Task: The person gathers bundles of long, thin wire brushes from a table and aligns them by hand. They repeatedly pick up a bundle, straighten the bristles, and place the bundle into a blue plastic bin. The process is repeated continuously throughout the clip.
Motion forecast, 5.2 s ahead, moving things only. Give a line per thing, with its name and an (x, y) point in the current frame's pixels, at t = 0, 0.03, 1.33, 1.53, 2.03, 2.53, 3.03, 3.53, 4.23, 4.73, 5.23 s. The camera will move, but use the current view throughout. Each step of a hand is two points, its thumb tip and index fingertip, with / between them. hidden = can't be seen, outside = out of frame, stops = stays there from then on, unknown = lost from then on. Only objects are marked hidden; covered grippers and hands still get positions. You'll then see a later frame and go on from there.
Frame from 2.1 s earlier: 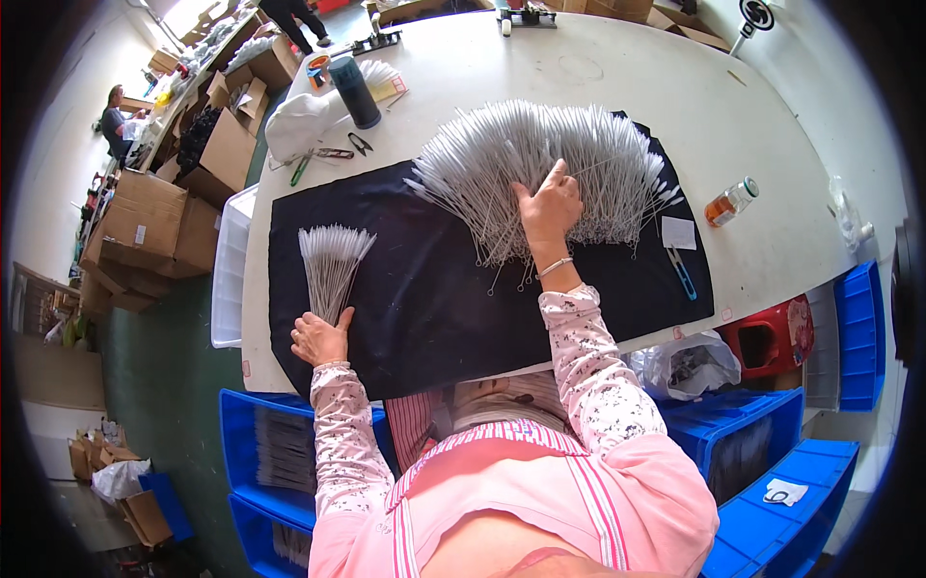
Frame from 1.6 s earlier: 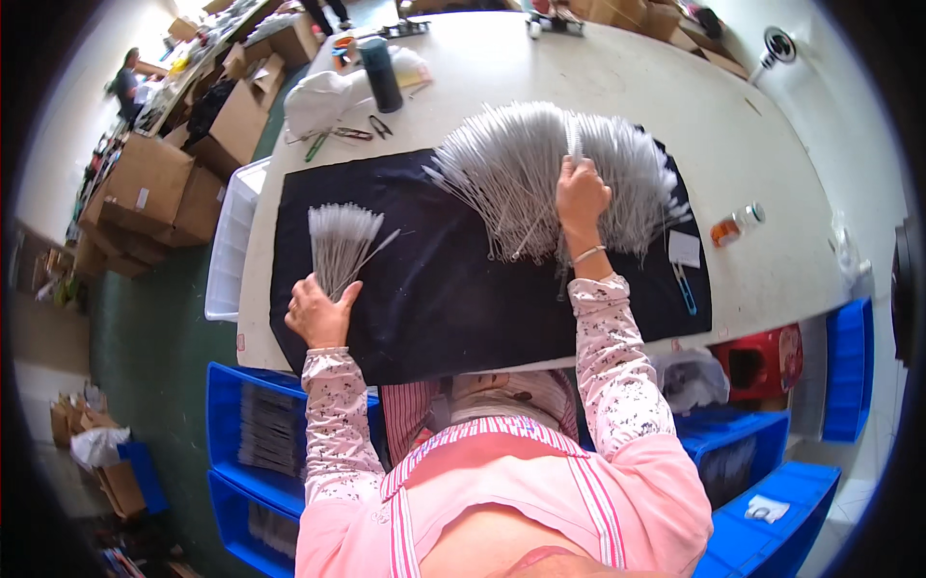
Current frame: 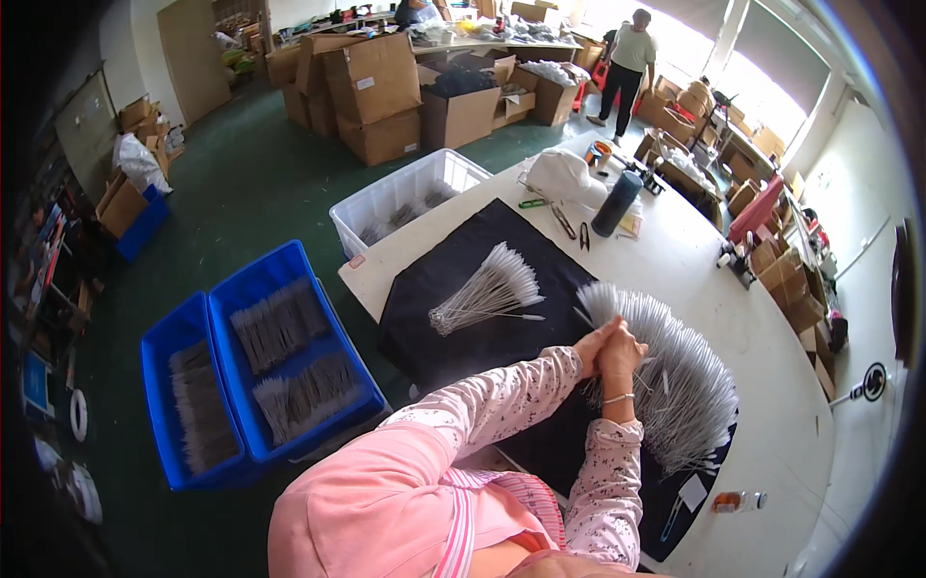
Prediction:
bundle of white wire brushes: (605, 321) (601, 321) (584, 292) (592, 296) (532, 275) (489, 259) (489, 270) (429, 261) (504, 337) (504, 367) (489, 429)
small bunch of wire brushes: hidden hidden hidden hidden hidden (539, 355) (535, 362) (600, 365) hidden hidden hidden
left hand: (617, 315)/(632, 338) (613, 313)/(628, 336) (606, 320)/(604, 315) (611, 327)/(609, 323) (546, 264)/(538, 248) (513, 258)/(503, 242) (511, 262)/(512, 262) (437, 239)/(437, 243) (513, 338)/(524, 345) (517, 362)/(530, 365) (515, 406)/(516, 436)
right hand: (608, 335)/(619, 333) (604, 336)/(613, 333) (618, 337)/(608, 346) (599, 334)/(595, 347) (615, 342)/(606, 344) (530, 370)/(523, 375) (535, 391)/(532, 410) (605, 421)/(601, 441) (592, 341)/(569, 353) (560, 350)/(574, 324) (506, 416)/(495, 392)

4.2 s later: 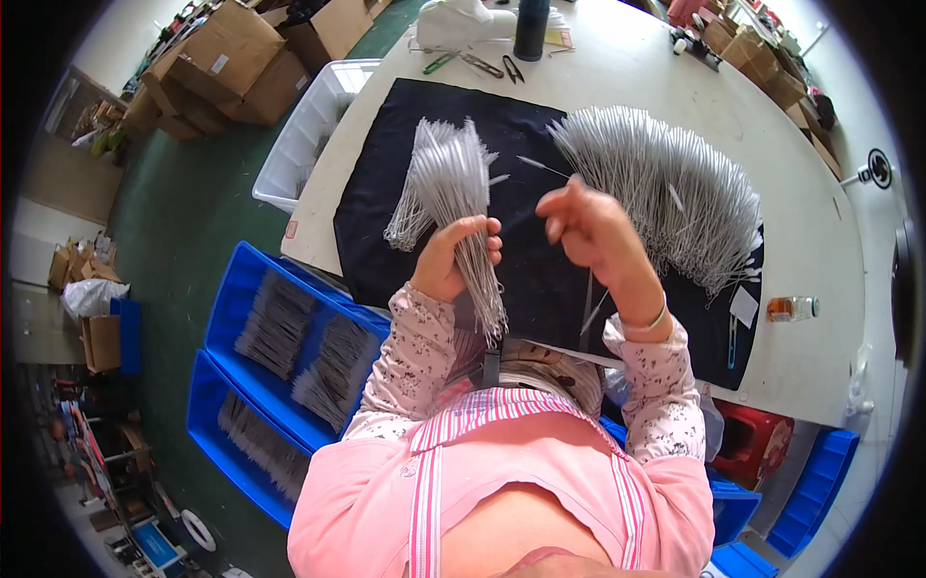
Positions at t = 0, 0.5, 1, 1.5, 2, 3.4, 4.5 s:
bundle of white wire brushes: (466, 224) (482, 256) (498, 334) (520, 236) (517, 232) (492, 211) (497, 259)
left hand: (476, 219)/(493, 220) (494, 245)/(510, 239) (514, 296)/(530, 329) (526, 278)/(513, 225) (557, 236)/(548, 213) (513, 178)/(508, 175) (508, 357)/(507, 355)
right hand: (567, 187)/(546, 212) (536, 210)/(536, 175) (512, 307)/(485, 290) (508, 280)/(506, 265) (600, 263)/(557, 182) (581, 152)/(572, 146) (527, 225)/(492, 222)

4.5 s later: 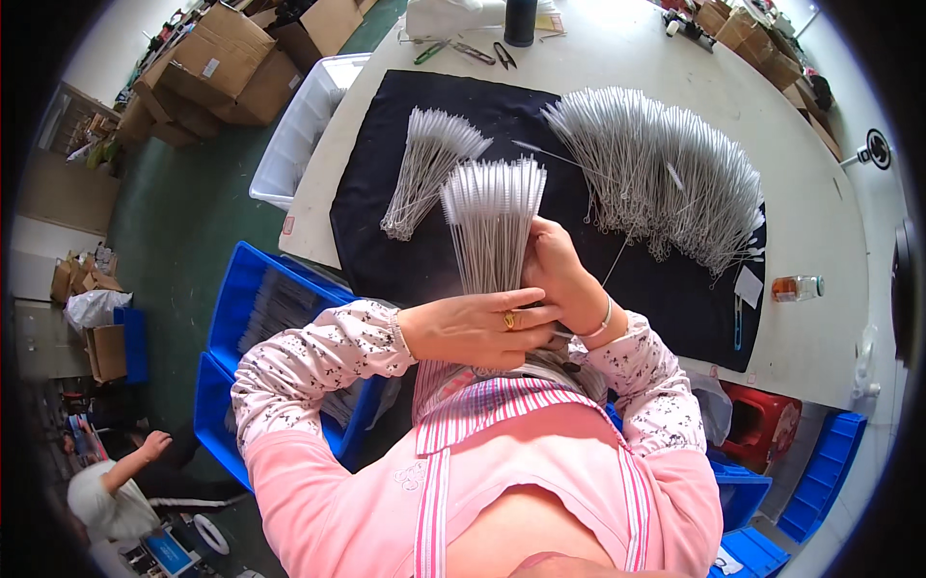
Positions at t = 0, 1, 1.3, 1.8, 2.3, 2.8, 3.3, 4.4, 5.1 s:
bundle of white wire brushes: (492, 246) (517, 210) (500, 207) (488, 209) (486, 208) (491, 206) (499, 213) (512, 209) (532, 246)
left hand: (508, 345)/(507, 343) (528, 304)/(522, 273) (520, 288)/(512, 270) (517, 288)/(508, 257) (511, 290)/(500, 260) (505, 273)/(498, 256) (498, 268)/(497, 254) (502, 259)/(492, 260) (518, 325)/(525, 310)
right hand: (522, 210)/(486, 208) (487, 230)/(486, 209) (519, 208)/(507, 197) (531, 203)/(514, 203) (505, 213)/(498, 222) (496, 225)/(495, 221) (506, 222)/(503, 223) (526, 225)/(522, 217) (542, 254)/(495, 229)

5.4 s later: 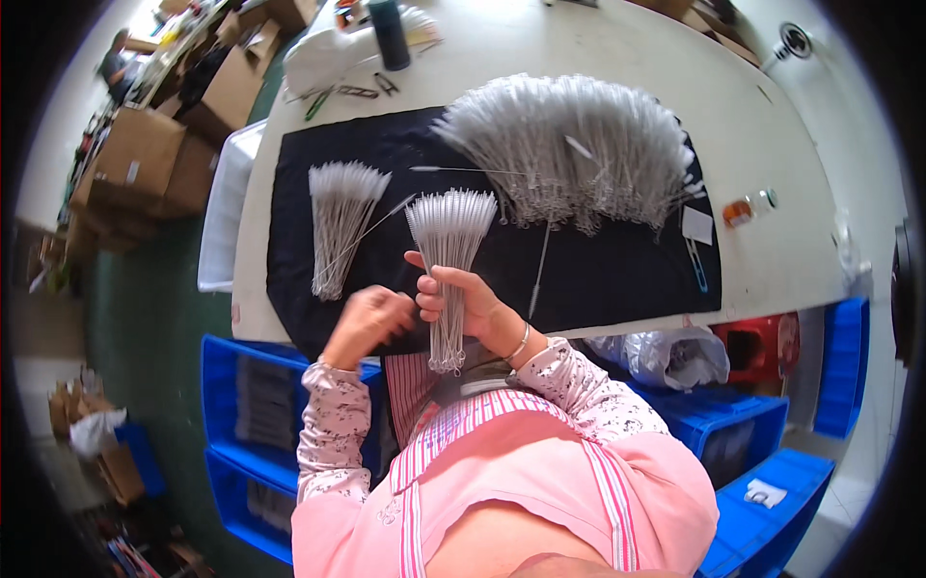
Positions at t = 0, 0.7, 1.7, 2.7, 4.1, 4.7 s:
bundle of white wire brushes: (342, 224) (330, 208) (287, 271) (305, 295) (272, 425) (331, 427)
bundle of white wire brushes: (450, 272) (473, 257) (432, 241) (339, 252) (283, 404) (334, 423)
left hand: (412, 309)/(400, 303) (349, 222)/(321, 213) (331, 267)/(333, 246) (323, 224)/(344, 224) (292, 413)/(302, 398) (354, 419)/(341, 442)
right hand: (439, 268)/(411, 256) (458, 261)/(439, 252) (409, 242)/(403, 244) (339, 335)/(311, 264) (361, 453)/(324, 429) (401, 431)/(377, 418)

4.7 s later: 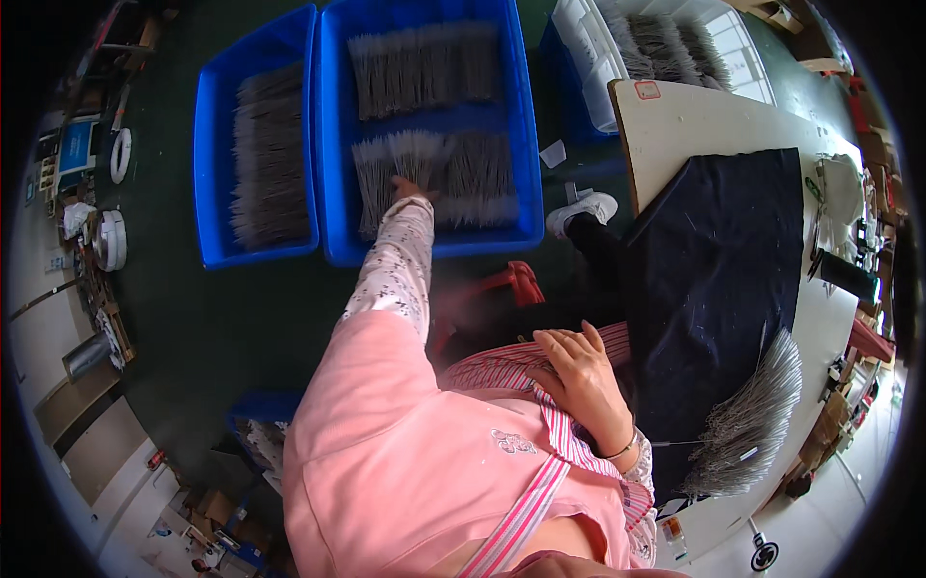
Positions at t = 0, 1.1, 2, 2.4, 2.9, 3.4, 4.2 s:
bundle of white wire brushes: (415, 166) (437, 163) hidden hidden hidden hidden hidden
single wire brush: (673, 442) (673, 442) (762, 439) hidden hidden hidden hidden
left hand: (433, 191)/(394, 178) (423, 122)/(386, 125) (761, 366)/(735, 335) (759, 377)/(742, 359) (747, 393)/(746, 390) (769, 395)/(763, 390) (754, 369)/(751, 368)
right hand: (534, 372)/(541, 334) (591, 362)/(603, 355) (748, 437)/(743, 435) (745, 394)/(750, 410) (744, 407)/(746, 412) (740, 411)/(745, 413) (739, 405)/(750, 390)

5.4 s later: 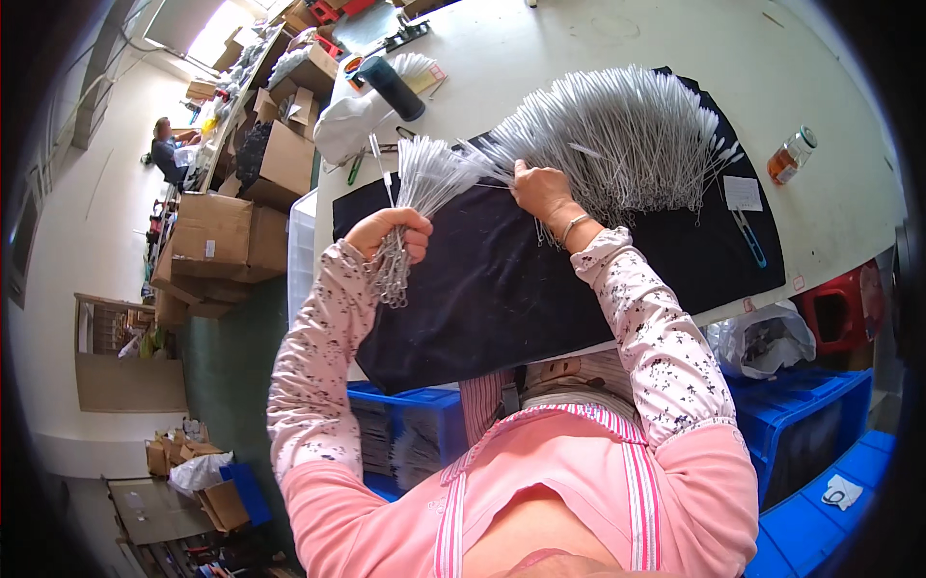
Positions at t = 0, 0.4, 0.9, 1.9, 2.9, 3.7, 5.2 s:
bundle of white wire brushes: (411, 211) (331, 254) (424, 295) (429, 317) (400, 329) (436, 304) (376, 300)
left hand: (423, 221)/(427, 221) (348, 285)/(361, 266) (452, 311)/(446, 289) (458, 331)/(450, 305) (377, 309)/(429, 328) (434, 246)/(403, 224) (400, 290)/(384, 281)
right hand: (523, 178)/(523, 163) (502, 204)/(531, 162) (494, 226)/(503, 229) (431, 285)/(439, 283) (431, 315)/(424, 301) (343, 321)/(316, 285) (442, 221)/(441, 254)

